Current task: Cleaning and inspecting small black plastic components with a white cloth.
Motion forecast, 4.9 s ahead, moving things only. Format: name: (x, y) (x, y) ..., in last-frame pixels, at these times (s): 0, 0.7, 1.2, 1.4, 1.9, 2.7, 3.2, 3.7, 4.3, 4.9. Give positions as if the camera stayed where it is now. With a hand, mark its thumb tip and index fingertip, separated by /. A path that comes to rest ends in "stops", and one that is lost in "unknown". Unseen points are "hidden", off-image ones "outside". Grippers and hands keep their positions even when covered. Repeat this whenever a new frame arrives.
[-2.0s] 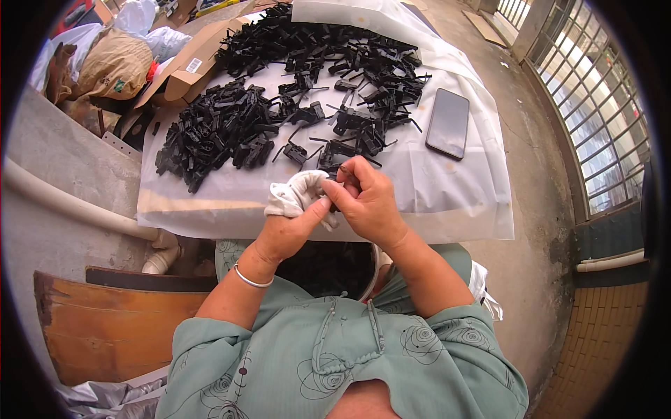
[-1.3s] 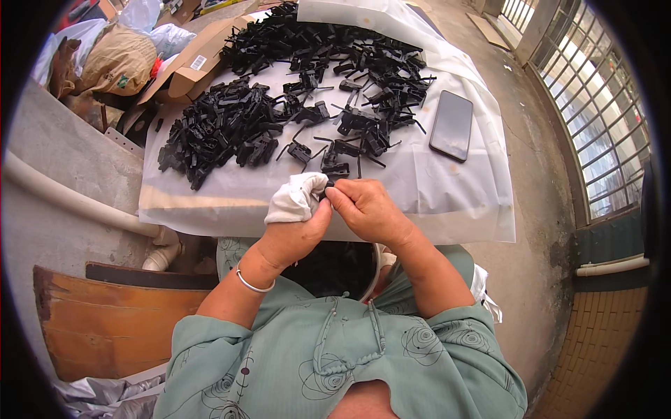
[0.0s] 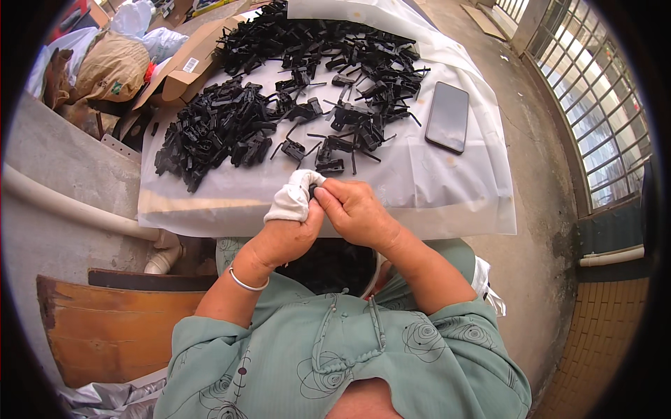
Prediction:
small black plastic component: (330, 166) (330, 183) (336, 179) (328, 180) (322, 185) (297, 178) (311, 187) (309, 186) (293, 178) hidden
small black plastic component: (340, 145) (340, 145) (340, 145) (340, 145) (340, 145) (340, 145) (340, 145) (340, 145) (344, 146) (317, 184)
thin metal trimming tool: hidden hidden hidden hidden hidden (326, 187) (333, 182) hidden hidden (358, 173)
left hand: (315, 201)/(322, 185) (319, 188)/(327, 165) (325, 188)/(329, 172) (323, 194)/(327, 176) (324, 193)/(325, 174) (301, 179)/(308, 157) (316, 195)/(324, 179) (309, 194)/(317, 180) (297, 178)/(307, 155) (325, 192)/(318, 168)
right hand: (317, 193)/(324, 199) (337, 188)/(336, 170) (317, 211)/(311, 197) (321, 193)/(330, 185) (325, 189)/(330, 198) (334, 191)/(335, 186) (327, 191)/(333, 188) (314, 192)/(322, 198) (358, 165)/(372, 168) (344, 174)/(355, 186)

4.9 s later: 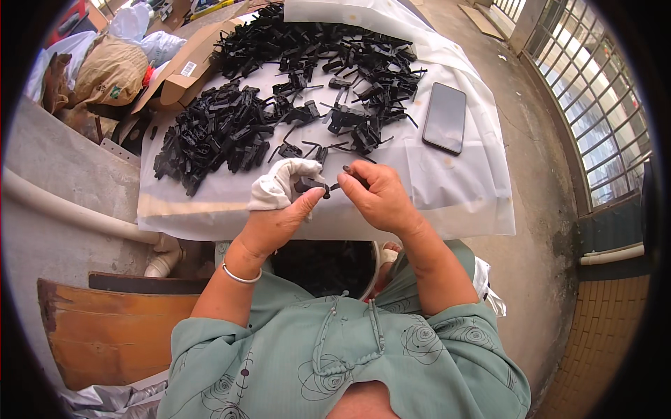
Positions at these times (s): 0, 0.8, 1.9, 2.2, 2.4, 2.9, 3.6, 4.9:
small black plastic component: (313, 188) (320, 182) (321, 190) (316, 190) (304, 184) (294, 182) (310, 196) hidden
thin metal trimming tool: (354, 176) (325, 222) hidden hidden hidden (326, 198) (331, 190) hidden
left hand: (321, 195)/(314, 172) (318, 188)/(317, 169) (324, 201)/(322, 180) (320, 198)/(319, 178) (315, 191)/(307, 169) (295, 179)/(300, 161) (315, 206)/(325, 184) (272, 166)/(269, 135)
right hand: (340, 177)/(351, 189) (312, 221)/(310, 202) (326, 197)/(337, 204) (323, 191)/(331, 201) (328, 192)/(331, 197) (327, 204)/(330, 198) (315, 201)/(328, 203) (326, 181)/(339, 189)

